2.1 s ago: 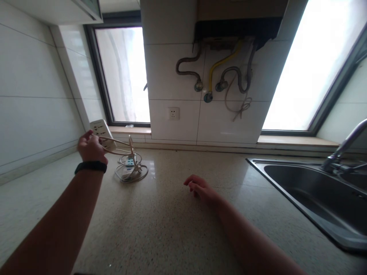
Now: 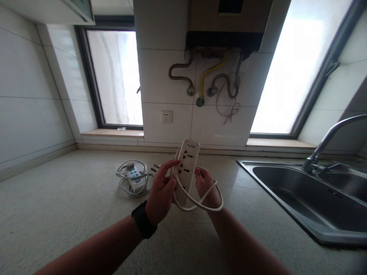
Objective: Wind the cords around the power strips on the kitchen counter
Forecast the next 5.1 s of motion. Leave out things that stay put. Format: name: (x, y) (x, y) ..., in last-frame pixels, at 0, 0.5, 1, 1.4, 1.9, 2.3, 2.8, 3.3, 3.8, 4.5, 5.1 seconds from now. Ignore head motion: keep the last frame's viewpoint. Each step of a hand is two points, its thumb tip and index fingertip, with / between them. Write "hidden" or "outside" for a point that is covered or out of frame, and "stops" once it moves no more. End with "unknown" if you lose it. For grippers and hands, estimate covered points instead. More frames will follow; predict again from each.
white power strip with cord: (185, 171) (184, 180) (187, 188) (192, 186) (194, 184) (194, 183) (187, 187) (174, 176) (175, 177) (176, 180) (174, 181)
blue and white power strip with grey cord: (135, 177) (135, 177) (135, 177) (135, 177) (125, 176) stops
left hand: (175, 182)/(178, 163) (177, 183)/(176, 172) (181, 189)/(182, 174) (170, 179)/(172, 169) (155, 175)/(151, 171) (167, 180)/(167, 178) (183, 189)/(187, 179) (174, 178)/(176, 172) (172, 176)/(177, 172) (173, 178)/(179, 176) (167, 173)/(176, 176)

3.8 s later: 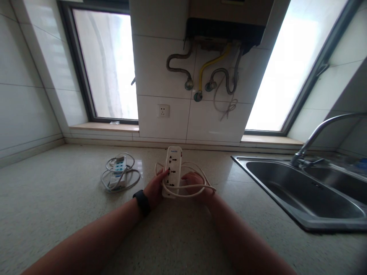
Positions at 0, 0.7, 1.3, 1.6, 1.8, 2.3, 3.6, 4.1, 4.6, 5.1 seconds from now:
white power strip with cord: (172, 172) (173, 175) (171, 175) (173, 177) (175, 179) (178, 185) (162, 165) (189, 157) (183, 173) (181, 179)
left hand: (170, 171)/(174, 167) (171, 173)/(176, 171) (165, 168)/(174, 170) (164, 167)/(173, 168) (166, 169)/(175, 169) (173, 180)/(181, 179) (159, 168)/(163, 159) (185, 165)/(182, 149) (183, 181)/(177, 159) (184, 190)/(183, 162)
right hand: (186, 182)/(182, 179) (200, 169)/(206, 153) (203, 163)/(198, 154) (206, 160)/(205, 152) (208, 158)/(207, 152) (222, 159)/(225, 154) (245, 154)/(246, 150) (249, 146)/(242, 136) (194, 162)/(185, 164) (186, 167)/(187, 163)

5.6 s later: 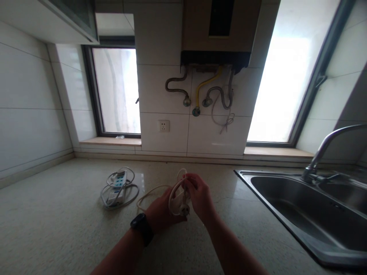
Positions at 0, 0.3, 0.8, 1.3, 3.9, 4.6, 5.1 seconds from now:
white power strip with cord: (179, 199) (181, 197) (179, 197) (177, 196) (163, 178) (160, 179) (152, 176)
left hand: (184, 220)/(181, 185) (177, 200)/(180, 182) (171, 196)/(169, 176) (162, 183)/(159, 172) (152, 177)/(156, 171) (154, 182)/(160, 176) (141, 176)/(154, 172)
right hand: (185, 179)/(185, 176) (188, 182)/(185, 179) (192, 186)/(191, 185) (202, 179)/(198, 189) (202, 179)/(201, 177) (187, 184)/(184, 189) (173, 205)/(177, 211)

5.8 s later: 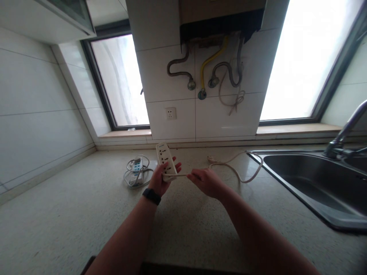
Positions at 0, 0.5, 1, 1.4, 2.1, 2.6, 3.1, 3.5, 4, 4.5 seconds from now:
white power strip with cord: (166, 161) (165, 161) (157, 160) (163, 159) (175, 163) (184, 155) (219, 157) (219, 158) (214, 162) (215, 161)
left hand: (168, 162)/(170, 157) (165, 161)/(168, 156) (159, 160)/(158, 155) (164, 159)/(164, 153) (178, 168)/(173, 155) (173, 162)/(174, 160) (183, 171)/(185, 169) (182, 173)/(184, 169) (180, 171)/(182, 166) (182, 173)/(185, 168)
right hand: (188, 176)/(196, 183) (192, 172)/(196, 180) (193, 171)/(200, 179) (198, 165)/(206, 173) (184, 178)/(186, 192) (201, 162)/(202, 160) (240, 147)/(237, 148) (240, 148)/(242, 150) (229, 155)/(230, 158) (231, 153)/(229, 156)

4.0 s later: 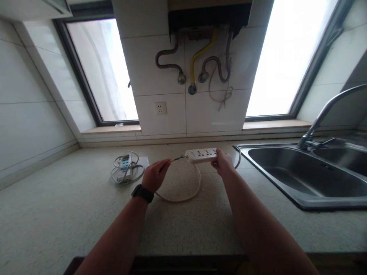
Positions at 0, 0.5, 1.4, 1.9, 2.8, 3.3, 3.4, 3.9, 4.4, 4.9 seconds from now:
white power strip with cord: (203, 155) (204, 154) (195, 158) (169, 167) (157, 173) stops
left hand: (169, 165)/(172, 160) (171, 166)/(174, 162) (167, 163)/(170, 158) (157, 158)/(159, 156) (134, 156)/(153, 150) (130, 155)/(153, 145) (130, 156)/(155, 146) (129, 153)/(152, 160) (135, 152)/(153, 160) (133, 152)/(152, 159)
right hand: (217, 148)/(218, 152) (219, 146)/(217, 149) (205, 151)/(203, 154) (175, 178)/(170, 171) (165, 191)/(165, 179) (166, 192)/(164, 180) (166, 192)/(164, 181) (166, 190)/(162, 180) stops

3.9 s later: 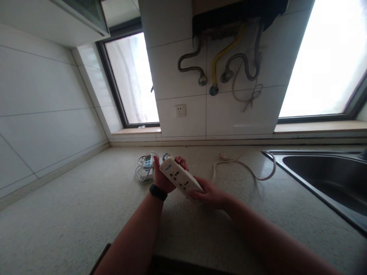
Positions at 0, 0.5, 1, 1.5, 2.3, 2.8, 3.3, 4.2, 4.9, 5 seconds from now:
white power strip with cord: (181, 177) (181, 178) (181, 178) (182, 179) (182, 174) (190, 190) (189, 181) (177, 163) (198, 178) (198, 177)
left hand: (154, 154)/(176, 163) (159, 153)/(177, 163) (158, 153)/(175, 161) (162, 153)/(175, 160) (178, 157)/(184, 158) (188, 171)/(197, 179) (175, 166)/(189, 165) unknown
right hand: (189, 194)/(184, 184) (187, 198)/(183, 184) (188, 195)/(183, 184) (190, 191)/(184, 184) (197, 171)/(191, 176) (201, 167)/(198, 156) (194, 173)/(194, 180) (190, 175)/(188, 171) (208, 177)/(199, 169) (206, 179)/(199, 168)

